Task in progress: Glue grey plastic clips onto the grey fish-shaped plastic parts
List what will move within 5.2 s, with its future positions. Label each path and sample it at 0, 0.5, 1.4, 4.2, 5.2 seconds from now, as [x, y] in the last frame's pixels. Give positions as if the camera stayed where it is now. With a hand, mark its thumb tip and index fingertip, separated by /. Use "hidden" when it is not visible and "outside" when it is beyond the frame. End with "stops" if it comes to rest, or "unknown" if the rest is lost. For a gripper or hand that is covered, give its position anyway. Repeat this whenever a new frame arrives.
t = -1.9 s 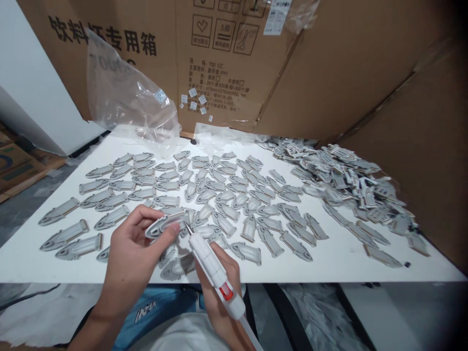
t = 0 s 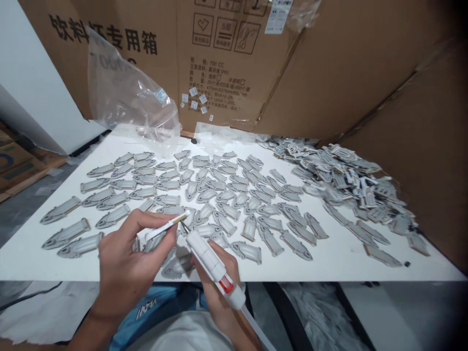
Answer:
white hot glue gun: [212, 265] [243, 281] [301, 310] hidden hidden
grey fish-shaped plastic part: [165, 226] [155, 211] hidden hidden hidden
grey fish-shaped plastic part: [336, 214] [336, 214] [336, 214] [186, 227] [186, 228]
left hand: [175, 225]/[170, 223] [160, 210]/[146, 200] [220, 269]/[221, 264] [194, 227]/[186, 215] [194, 228]/[188, 215]

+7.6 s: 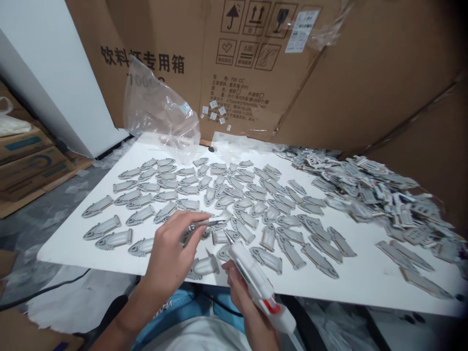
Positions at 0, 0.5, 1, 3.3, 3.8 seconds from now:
white hot glue gun: hidden hidden [249, 283] [239, 268] hidden
grey fish-shaped plastic part: [205, 224] [187, 221] [201, 230] [194, 229] [125, 157]
left hand: [201, 224]/[211, 219] [201, 220]/[194, 211] [210, 226]/[204, 220] [201, 227]/[210, 217] [134, 149]/[128, 153]

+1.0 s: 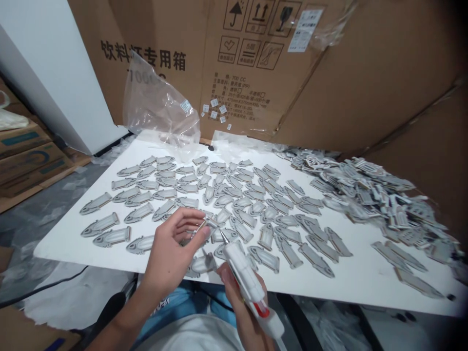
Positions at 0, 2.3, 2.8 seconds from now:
white hot glue gun: [247, 281] [237, 267] hidden
grey fish-shaped plastic part: [201, 228] [194, 227] [124, 154]
left hand: [210, 225]/[203, 218] [200, 225]/[209, 215] [134, 146]/[128, 150]
right hand: [221, 264]/[222, 278] [217, 259]/[215, 267] unknown

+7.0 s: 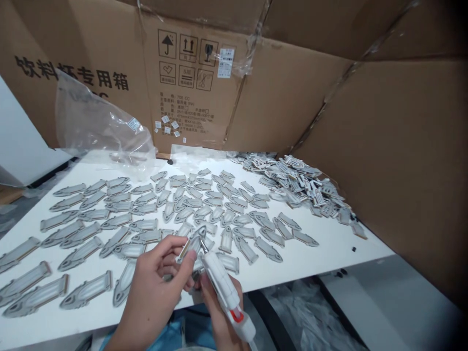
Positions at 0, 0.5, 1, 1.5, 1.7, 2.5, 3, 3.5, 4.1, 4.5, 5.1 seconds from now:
white hot glue gun: [223, 290] [222, 290] [221, 290] [219, 292] [217, 290] [223, 303] [220, 300] [215, 297] [212, 294] [212, 294] [212, 290]
grey fish-shaped plastic part: [192, 245] [191, 246] [189, 248] [193, 246] [188, 244] [153, 240] [165, 250] [175, 250] [174, 252] stops
left hand: [198, 249]/[191, 251] [196, 251]/[192, 255] [194, 252]/[189, 253] [170, 261]/[190, 246] [167, 258]/[187, 243] [169, 245]/[156, 235] [177, 247]/[163, 243] [182, 249]/[174, 234] [182, 249]/[174, 233] [181, 249]/[174, 235] [179, 251]/[174, 239]

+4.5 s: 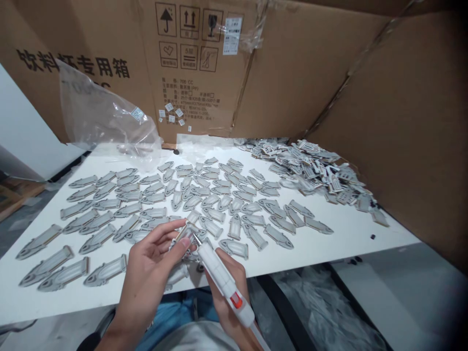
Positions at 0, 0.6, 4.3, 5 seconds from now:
white hot glue gun: [222, 278] [222, 274] hidden [265, 290]
grey fish-shaped plastic part: [319, 225] [319, 225] [328, 229] [305, 190]
left hand: [190, 236]/[183, 223] [188, 237]/[183, 227] [322, 237]/[323, 226] [262, 195]/[252, 194]
right hand: [204, 269]/[210, 283] [205, 261]/[206, 272] unknown

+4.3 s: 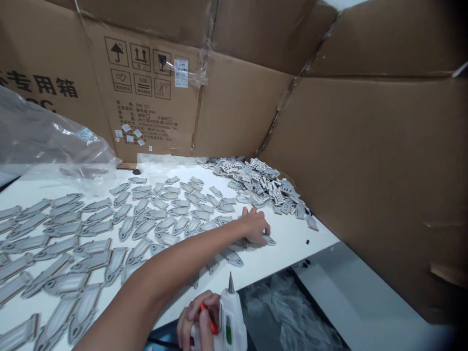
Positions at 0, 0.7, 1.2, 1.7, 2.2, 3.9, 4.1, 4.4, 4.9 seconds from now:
white hot glue gun: hidden [209, 314] [157, 327] [157, 320] [153, 324] [164, 303] [163, 304] [160, 305] [158, 309]
grey fish-shaped plastic part: [265, 238] [187, 210] [104, 269] [117, 272] [118, 273] [87, 259] [77, 256] [89, 258] [93, 272]
left hand: [267, 245]/[268, 234] [198, 214]/[193, 213] [111, 273]/[111, 263] [113, 274]/[117, 267] [115, 275]/[117, 270] [99, 258]/[96, 254] [89, 254]/[87, 250] [96, 259]/[90, 251] [104, 266]/[100, 258]

